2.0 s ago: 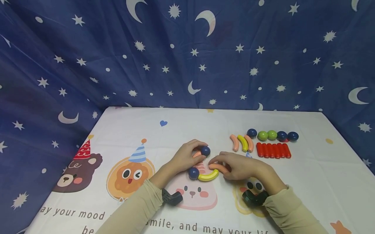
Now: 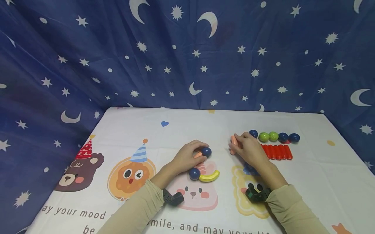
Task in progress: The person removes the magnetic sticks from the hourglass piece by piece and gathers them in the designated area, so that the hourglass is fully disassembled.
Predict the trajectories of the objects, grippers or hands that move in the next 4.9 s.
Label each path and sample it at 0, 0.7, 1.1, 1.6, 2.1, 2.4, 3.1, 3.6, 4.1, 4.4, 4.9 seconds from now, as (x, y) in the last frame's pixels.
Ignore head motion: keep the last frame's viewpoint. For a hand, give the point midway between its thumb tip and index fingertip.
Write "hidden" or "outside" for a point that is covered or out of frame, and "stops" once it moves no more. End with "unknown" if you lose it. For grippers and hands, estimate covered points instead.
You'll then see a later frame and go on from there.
yellow curved magnetic stick: (210, 177) (210, 177) (210, 177) (205, 177) (205, 176) (206, 175) (224, 169) (228, 166) (227, 146) stops
right hand: (232, 140) (233, 148) (227, 149) (201, 180) (200, 176) (199, 177) (217, 166) (222, 159) (225, 139) stops

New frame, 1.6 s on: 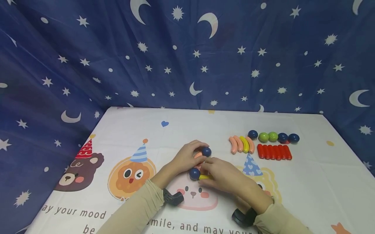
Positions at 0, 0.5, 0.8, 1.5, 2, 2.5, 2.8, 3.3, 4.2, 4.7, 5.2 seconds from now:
yellow curved magnetic stick: (204, 177) (205, 176) (206, 175) (224, 169) (228, 165) (227, 146) (227, 146) (225, 148) (227, 144) stops
right hand: (201, 179) (200, 176) (199, 177) (217, 166) (222, 159) (225, 139) (225, 139) (224, 141) (224, 146) (217, 146) (204, 154)

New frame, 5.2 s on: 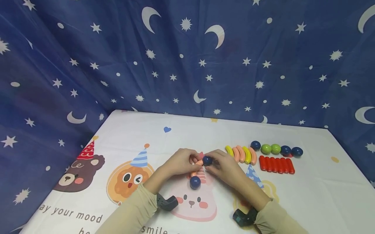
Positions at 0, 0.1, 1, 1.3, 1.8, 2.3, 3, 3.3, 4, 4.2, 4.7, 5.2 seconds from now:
dark blue magnetic ball: (207, 161) (207, 160) (222, 157) (269, 135) (314, 153) (310, 155) stops
dark blue magnetic ball: (195, 182) (195, 182) (195, 182) (195, 182) (195, 182) (195, 182) (195, 182) (196, 179) (199, 174) (199, 174) (202, 180) (210, 184)
left hand: (200, 165) (200, 165) (201, 164) (202, 164) (202, 164) (202, 164) (202, 164) (200, 161) (197, 156) (197, 156) (197, 156) (198, 151)
right hand: (204, 161) (204, 161) (219, 157) (266, 137) (313, 150) (309, 154) (311, 151) (290, 136) (195, 173) (196, 175) (199, 182) (208, 186)

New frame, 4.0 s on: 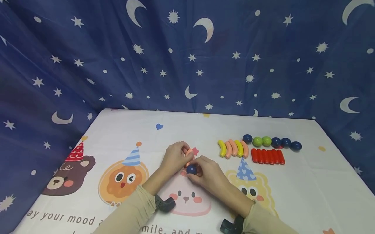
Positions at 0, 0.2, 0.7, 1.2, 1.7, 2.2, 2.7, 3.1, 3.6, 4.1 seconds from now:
dark blue magnetic ball: (192, 170) (192, 171) (195, 176) (203, 179) (237, 150) (281, 131) (271, 127) (260, 129) (256, 133) (256, 134)
pink curved magnetic stick: (189, 155) (189, 155) (188, 156) (188, 155) (196, 154) (211, 147) (214, 147) (216, 149) stops
left hand: (190, 152) (190, 153) (190, 152) (191, 147) (198, 146) (210, 142) (215, 142) (214, 143) (217, 147) (217, 148)
right hand: (188, 170) (189, 171) (192, 178) (201, 181) (232, 152) (275, 132) (269, 128) (259, 130) (255, 132) (256, 132)

